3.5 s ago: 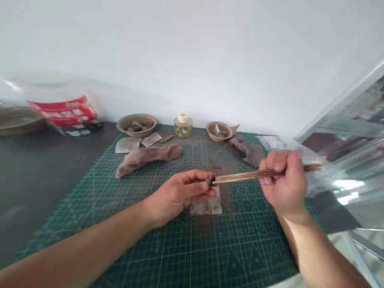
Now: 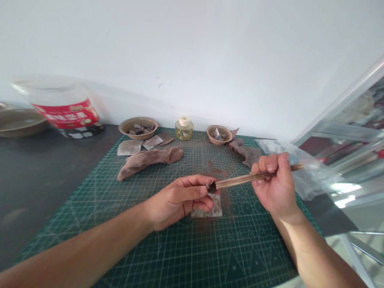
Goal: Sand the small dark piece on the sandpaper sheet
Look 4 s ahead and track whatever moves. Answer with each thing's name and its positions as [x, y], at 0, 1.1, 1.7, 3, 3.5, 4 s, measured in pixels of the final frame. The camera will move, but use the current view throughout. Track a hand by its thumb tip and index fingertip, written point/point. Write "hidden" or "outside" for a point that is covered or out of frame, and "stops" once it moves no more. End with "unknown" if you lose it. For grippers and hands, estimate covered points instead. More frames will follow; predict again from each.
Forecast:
left hand: [209, 192]/[214, 183] [206, 193]/[218, 195] [207, 193]/[218, 197] [205, 190]/[215, 189] [205, 190]/[215, 189] [205, 193]/[215, 193]
right hand: [284, 151]/[272, 173] [281, 153]/[268, 175] [281, 153]/[267, 174] [285, 156]/[274, 178] [290, 157]/[279, 179] [290, 156]/[278, 177]

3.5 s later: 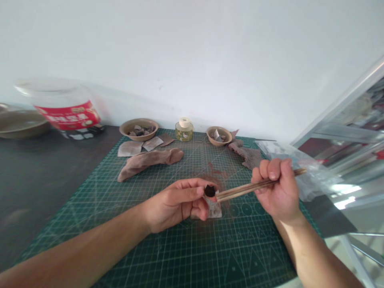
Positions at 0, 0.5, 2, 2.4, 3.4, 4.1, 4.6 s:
bunch of thin wooden sticks: [261, 184] [261, 181] [257, 185] [257, 186] [258, 185] [255, 187] [263, 169]
left hand: [205, 191]/[215, 190] [204, 194]/[214, 194] [205, 193]/[215, 190] [206, 195]/[216, 193] [205, 197]/[214, 192] [206, 199]/[213, 194] [205, 190]/[211, 190]
right hand: [288, 158]/[277, 180] [289, 158]/[277, 179] [285, 162]/[271, 182] [283, 161]/[270, 182] [287, 161]/[273, 182] [283, 161]/[270, 182] [290, 146]/[274, 167]

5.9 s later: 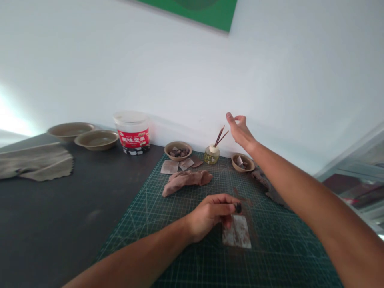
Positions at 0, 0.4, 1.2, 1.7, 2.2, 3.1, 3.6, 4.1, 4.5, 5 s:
small dark piece: [238, 208] [235, 206] [245, 212] [266, 194] [279, 191] [263, 198] [266, 201] [259, 199] [273, 202] [278, 200]
dark gray-brown frayed cloth: [266, 186] [266, 186] [266, 186] [266, 186] [268, 185] [251, 200] [252, 204] [249, 205] [254, 204] [256, 202]
left hand: [238, 211]/[240, 210] [232, 206]/[241, 202] [240, 209]/[246, 204] [237, 206]/[236, 202] [231, 198]/[230, 192] [250, 193]/[253, 192] [251, 198]/[250, 191] [250, 200]/[250, 193] stops

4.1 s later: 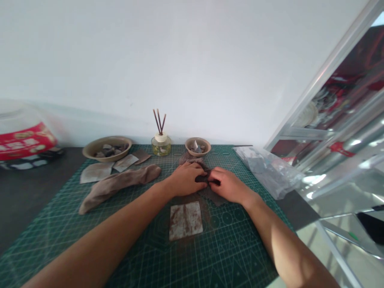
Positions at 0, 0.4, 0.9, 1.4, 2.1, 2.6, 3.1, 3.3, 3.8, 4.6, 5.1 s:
small dark piece: [214, 182] [227, 181] [231, 177] [222, 178] [207, 185] [199, 208] [188, 222] [188, 225] [190, 220] [192, 213] [187, 229]
dark gray-brown frayed cloth: [209, 188] [214, 186] [216, 183] [212, 175] [231, 163] stops
left hand: [206, 185]/[207, 177] [206, 186]/[207, 175] [206, 186]/[208, 176] [205, 173]/[210, 171] [190, 210]/[197, 190] [176, 231]/[183, 218] [173, 237]/[170, 224] [174, 237]/[171, 225] [173, 239]/[175, 224] stops
right hand: [213, 183]/[211, 185] [225, 183]/[223, 184] [229, 179]/[228, 181] [221, 182]/[220, 182] [213, 185]/[208, 178] [197, 213]/[191, 208] [184, 225]/[185, 224] [183, 229]/[184, 227] [184, 230]/[182, 234] [187, 225]/[189, 230] [187, 227]/[187, 231]

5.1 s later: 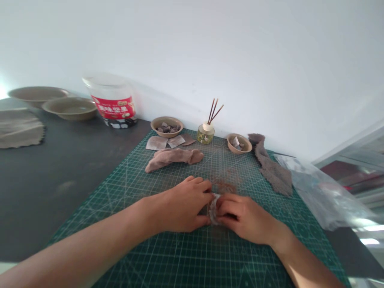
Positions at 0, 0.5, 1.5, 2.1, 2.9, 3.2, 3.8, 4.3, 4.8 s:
small dark piece: [223, 215] [230, 203] hidden hidden [229, 194] [230, 193] [230, 197] hidden hidden
right hand: [222, 213]/[223, 217] [223, 211]/[225, 215] [222, 216]/[223, 220] [223, 217]/[226, 222] [224, 207]/[227, 212] [225, 207]/[227, 212] [224, 208]/[227, 214] [224, 205]/[225, 211] [223, 211]/[225, 217]

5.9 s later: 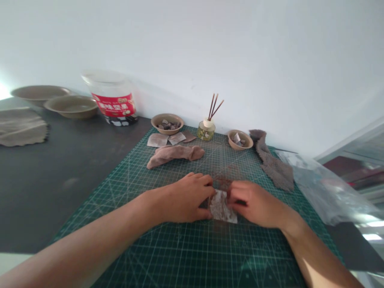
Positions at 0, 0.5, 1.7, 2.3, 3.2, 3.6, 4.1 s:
small dark piece: hidden [232, 181] [236, 189] [233, 191] [225, 209] [224, 211] [221, 201]
left hand: [211, 216]/[214, 201] [229, 201]/[226, 189] [229, 196]/[242, 184] [233, 193]/[243, 189] [208, 209]/[208, 203] [208, 211]/[208, 203] [209, 212]/[207, 203]
right hand: [224, 205]/[228, 211] [236, 182]/[237, 185] [243, 189]/[240, 191] [239, 190]/[239, 195] [222, 212]/[218, 210] [225, 212]/[222, 217] [224, 206]/[220, 209]

